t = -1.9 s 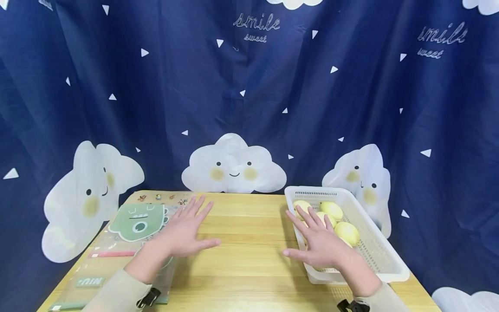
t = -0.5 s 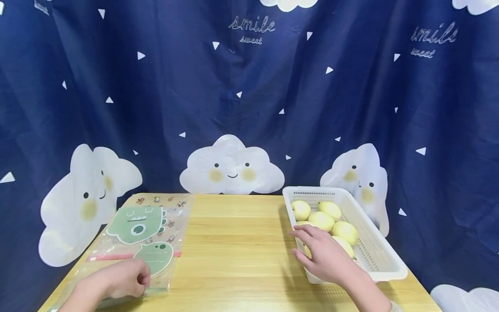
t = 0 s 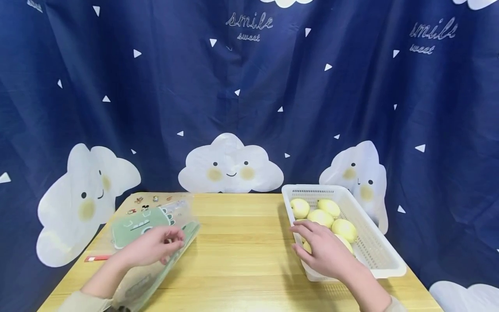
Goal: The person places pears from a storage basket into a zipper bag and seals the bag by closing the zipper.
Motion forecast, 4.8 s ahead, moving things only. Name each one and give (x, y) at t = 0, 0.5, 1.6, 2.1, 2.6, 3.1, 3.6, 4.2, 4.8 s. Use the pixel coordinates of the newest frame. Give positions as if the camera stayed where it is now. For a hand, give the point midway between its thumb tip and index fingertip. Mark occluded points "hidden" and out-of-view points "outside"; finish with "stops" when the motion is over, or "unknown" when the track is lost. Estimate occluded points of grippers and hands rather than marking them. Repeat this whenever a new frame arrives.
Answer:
clear zipper bag with green dinosaur print: (147, 256) (198, 246) (235, 224) (244, 216) (242, 213) (244, 214) (248, 213) stops
left hand: (182, 247) (223, 207) (242, 196) (230, 183) (230, 178) (228, 183) (232, 182) stops
right hand: (290, 238) (280, 231) (271, 207) (286, 194) (283, 192) (286, 190) (299, 188) (308, 245) (312, 256)

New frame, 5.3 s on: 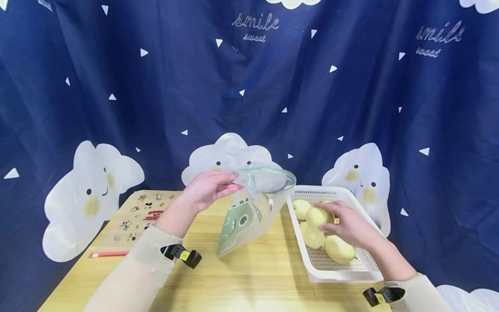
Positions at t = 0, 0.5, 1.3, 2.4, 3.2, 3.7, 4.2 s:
yellow pear: (319, 218) (314, 169) (272, 171) (231, 226) stops
left hand: (235, 177) (236, 176) (238, 174) (233, 163) stops
right hand: (315, 217) (316, 166) (271, 164) (320, 186) (329, 230) (334, 248) (332, 251)

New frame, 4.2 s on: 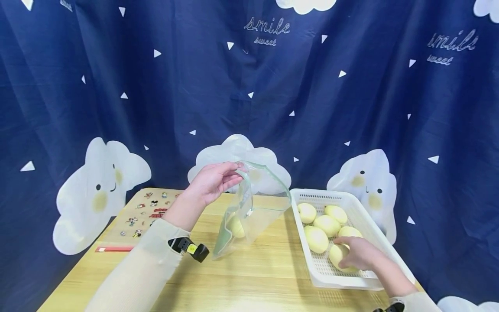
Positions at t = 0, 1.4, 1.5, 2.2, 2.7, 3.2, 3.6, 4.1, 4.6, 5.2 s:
yellow pear: (344, 257) (339, 200) (336, 196) (310, 173) (283, 171) (274, 179) (257, 238) (257, 239) (249, 244) (245, 246)
right hand: (338, 256) (337, 199) (335, 195) (306, 173) (278, 170) (267, 179) (280, 173) (315, 179) (326, 194) (313, 220)

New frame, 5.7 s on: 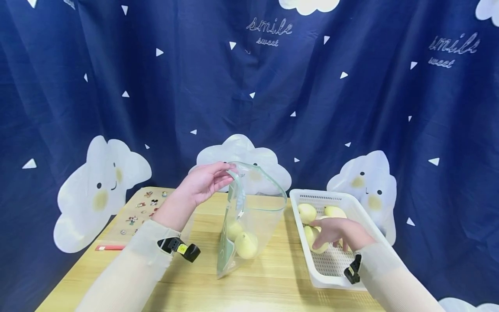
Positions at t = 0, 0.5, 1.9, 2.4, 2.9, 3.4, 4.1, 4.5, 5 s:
yellow pear: (246, 245) (246, 244) (247, 243) (248, 244) (248, 245) (249, 245) (240, 252) (234, 252) (234, 252)
yellow pear: (316, 239) (315, 239) (328, 203) (326, 183) (312, 173) (284, 173) (258, 230) (257, 237) (256, 236)
right hand: (311, 237) (311, 237) (328, 203) (324, 186) (310, 179) (279, 179) (267, 177) (303, 175) (318, 187)

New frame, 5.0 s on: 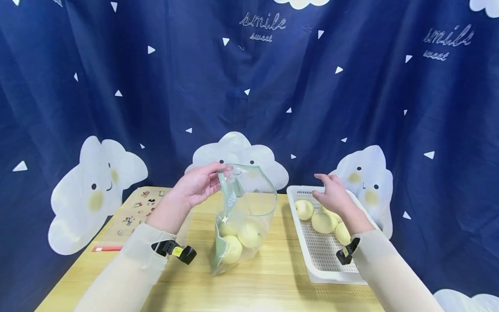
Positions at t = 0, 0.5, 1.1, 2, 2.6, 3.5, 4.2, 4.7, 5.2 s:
yellow pear: (304, 210) (304, 210) (301, 208) (316, 193) (312, 177) (266, 177) (220, 222) (222, 224) (226, 222)
right hand: (314, 183) (299, 203) (298, 210) (316, 193) (311, 180) (265, 183) (269, 186) (256, 215) (238, 237)

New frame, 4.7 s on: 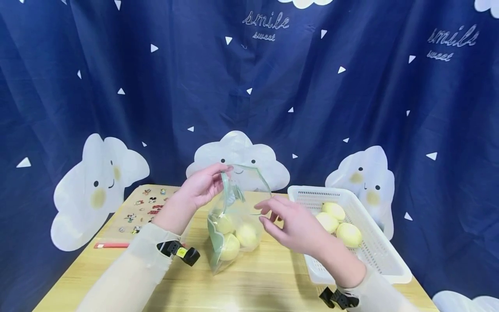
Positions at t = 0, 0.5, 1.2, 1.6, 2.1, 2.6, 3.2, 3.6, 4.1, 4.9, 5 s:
clear zipper bag with green dinosaur print: (237, 217) (239, 216) (242, 216) (249, 211) (253, 215) (253, 215) (252, 212) (253, 214) stops
left hand: (228, 167) (234, 171) (230, 171) (231, 169) (214, 186) (221, 184) (210, 171) (214, 177) (213, 177) (248, 162) (265, 167)
right hand: (258, 215) (240, 236) (265, 205) (283, 178) (290, 183) (289, 190) (300, 186) stops

